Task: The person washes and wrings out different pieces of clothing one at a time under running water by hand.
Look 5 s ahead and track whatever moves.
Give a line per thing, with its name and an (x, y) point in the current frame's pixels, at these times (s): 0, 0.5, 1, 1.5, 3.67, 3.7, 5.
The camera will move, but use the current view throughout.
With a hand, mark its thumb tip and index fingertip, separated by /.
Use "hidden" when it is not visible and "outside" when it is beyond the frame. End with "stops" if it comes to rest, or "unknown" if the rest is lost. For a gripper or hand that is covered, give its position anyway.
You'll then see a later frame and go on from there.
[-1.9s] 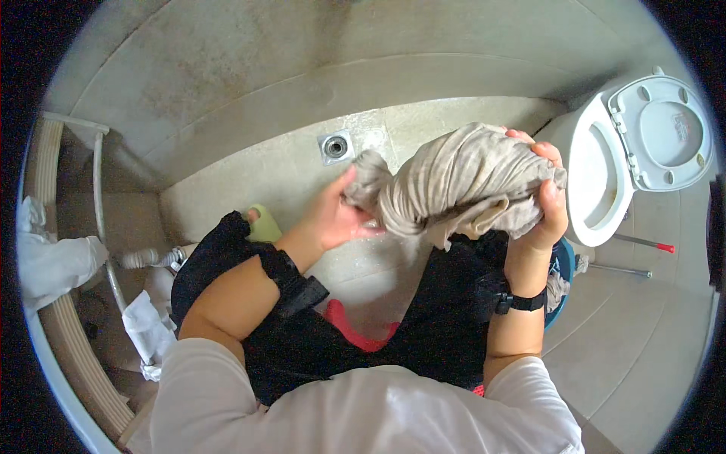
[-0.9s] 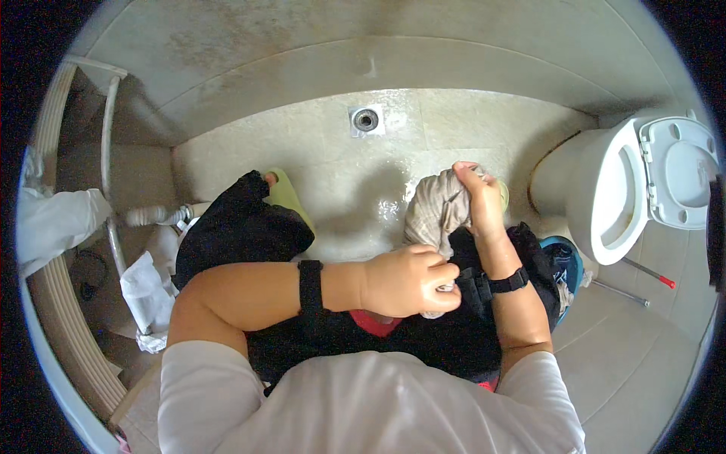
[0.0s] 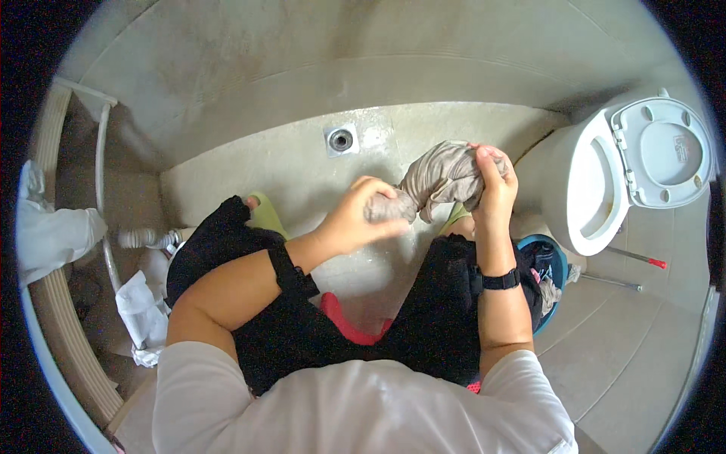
beige garment: (437, 179) (466, 181) (423, 159) (398, 210) (616, 348) (617, 349) (560, 364)
left hand: (396, 215)/(392, 193) (379, 188)/(413, 212) (382, 135)/(381, 105) (411, 297)/(417, 282) (588, 268)/(582, 222) (591, 280)/(588, 238) unknown
right hand: (480, 148)/(479, 145) (531, 175)/(527, 157) (493, 152)/(481, 146) (430, 162)/(422, 162) (630, 337)/(631, 312) (632, 342)/(632, 317) (380, 237)/(395, 122)

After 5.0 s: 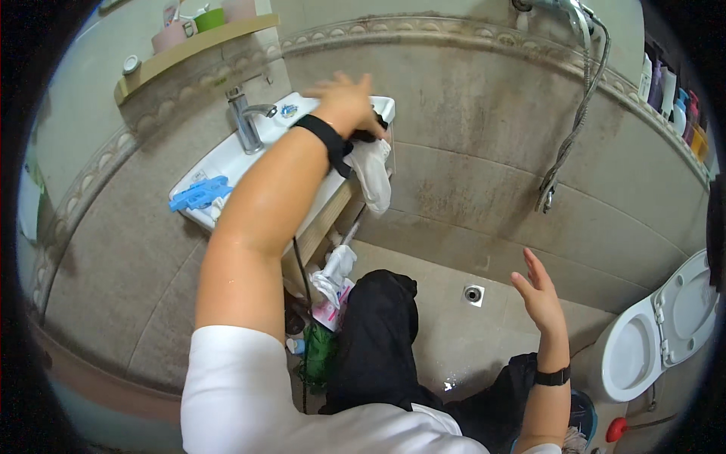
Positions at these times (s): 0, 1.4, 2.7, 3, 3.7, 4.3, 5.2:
white garment: (371, 173) (355, 67) (579, 204) (537, 269) (532, 238) (529, 251) (528, 247)
left hand: (381, 132)/(369, 81) outside (581, 150)/(578, 161) (517, 235)/(520, 237) (535, 250)/(534, 231) (537, 239)/(539, 235) (527, 218)/(537, 222)
right hand: (514, 273)/(526, 247) (532, 287)/(528, 282) (585, 227)/(578, 222) (562, 259)/(561, 251) (538, 229)/(539, 224) (556, 191)/(558, 190) (541, 230)/(542, 225)

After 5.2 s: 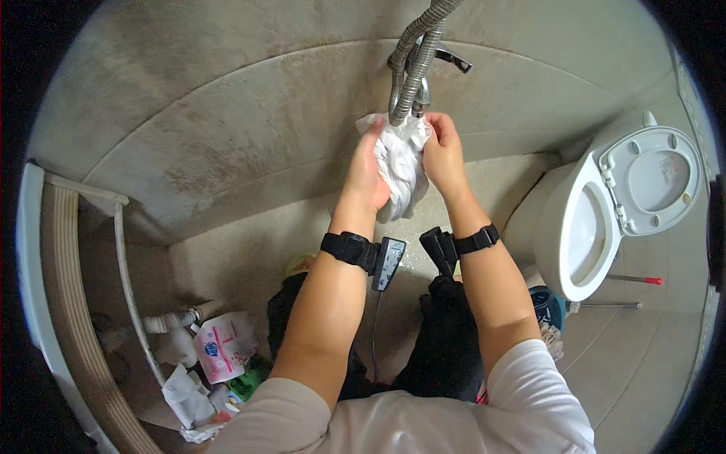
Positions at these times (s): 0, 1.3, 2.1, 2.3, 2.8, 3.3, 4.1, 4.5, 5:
white garment: (400, 161) (402, 177) (389, 161) (383, 161) (378, 148) (372, 157) (373, 155) (391, 171) (392, 160)
left hand: (381, 122)/(404, 117) (393, 136)/(404, 139) (357, 117)/(384, 121) (354, 116)/(377, 117) (374, 136)/(394, 137) (376, 136)/(384, 133) (369, 136)/(385, 135) (371, 120)/(377, 121) (368, 144)/(347, 133)
right hand: (415, 126)/(413, 114) (409, 133)/(411, 136) (394, 166)/(395, 149) (407, 152)/(403, 150) (359, 150)/(373, 137) (369, 152)/(371, 141) (351, 143)/(363, 142) (404, 147)/(409, 135) (418, 127)/(412, 115)

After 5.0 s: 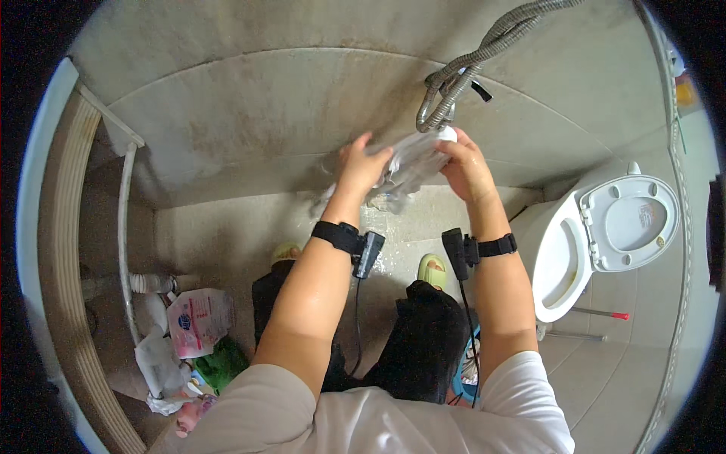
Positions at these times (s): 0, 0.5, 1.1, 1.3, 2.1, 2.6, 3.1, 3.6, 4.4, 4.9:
white garment: (408, 165) (410, 162) (406, 178) (399, 179) (397, 180) (381, 175) (387, 177) (375, 166) (379, 165) (389, 166)
left hand: (389, 147)/(370, 134) (398, 132)/(413, 134) (407, 147)/(411, 152) (399, 145)/(404, 148) (392, 143)/(400, 148) (378, 134)/(392, 144) (394, 146)/(403, 154) (371, 130)/(392, 142) (390, 143)/(402, 148) (375, 128)/(387, 132)
right hand: (439, 140)/(435, 129) (416, 141)/(423, 134) (419, 143)/(412, 151) (411, 152)/(399, 153) (416, 162)/(389, 166) (385, 167)/(395, 154) (406, 135)/(395, 140) (370, 173)/(377, 159) (376, 155)/(383, 155) (401, 166)/(408, 158)

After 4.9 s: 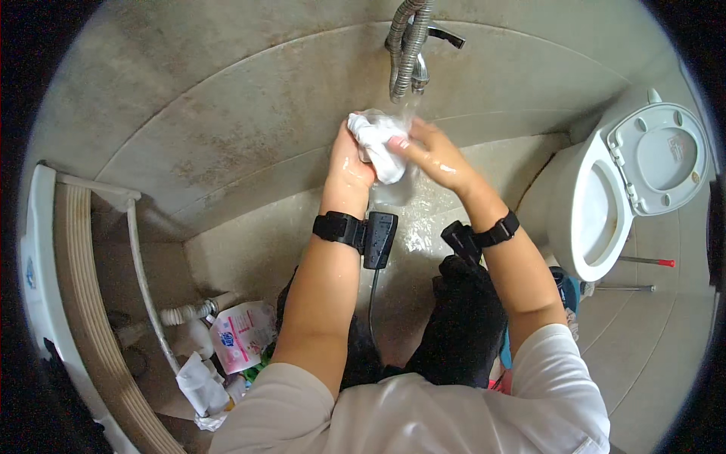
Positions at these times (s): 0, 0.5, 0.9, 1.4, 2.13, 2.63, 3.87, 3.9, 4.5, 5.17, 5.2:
white garment: (381, 145) (396, 142) (406, 150) (411, 141) (405, 165) (386, 139) (405, 133) (405, 134) (403, 131) (382, 156) (382, 154)
left hand: (355, 110)/(369, 110) (366, 129)/(360, 127) (392, 136)/(378, 113) (412, 153)/(402, 141) (390, 118)/(406, 120) (371, 110)/(390, 113) (386, 124)/(374, 106) (391, 125)/(380, 107) (392, 133)/(379, 110) (367, 123)/(384, 136) (366, 123)/(383, 134)
right hand: (390, 143)/(402, 130) (422, 97)/(412, 101) (397, 131)/(387, 113) (413, 94)/(405, 91) (383, 98)/(393, 106) (357, 122)/(370, 118) (450, 139)/(449, 125) (444, 142)/(443, 121) (412, 135)/(412, 117) (356, 170)/(358, 146) (353, 166)/(357, 145)

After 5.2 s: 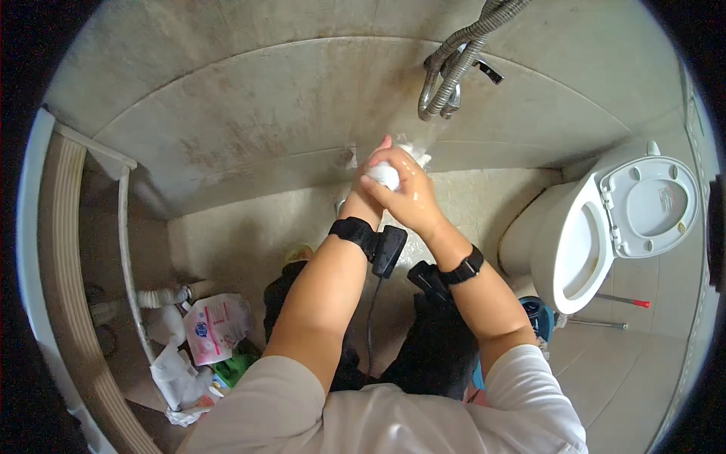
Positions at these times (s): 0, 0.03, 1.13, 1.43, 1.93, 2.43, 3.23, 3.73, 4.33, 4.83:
white garment: (392, 169) (392, 168) (417, 170) (416, 159) (412, 165) (406, 159) (411, 160) (412, 160) (419, 148) (430, 166)
left hand: (381, 134)/(395, 149) (380, 134)/(395, 148) (403, 142)/(411, 144) (385, 138)/(396, 145) (391, 138)/(409, 140) (382, 137)/(402, 151) (417, 137)/(399, 120) (393, 127)/(407, 136) (424, 148)/(411, 139) (432, 161)/(428, 153)
right hand: (368, 179)/(374, 156) (366, 174)/(372, 155) (421, 129)/(427, 134) (419, 162)/(433, 144) (443, 138)/(421, 145) (394, 155)/(413, 121) (427, 136)/(404, 139) (400, 154)/(405, 147) (426, 134)/(409, 135) (405, 150)/(402, 153)

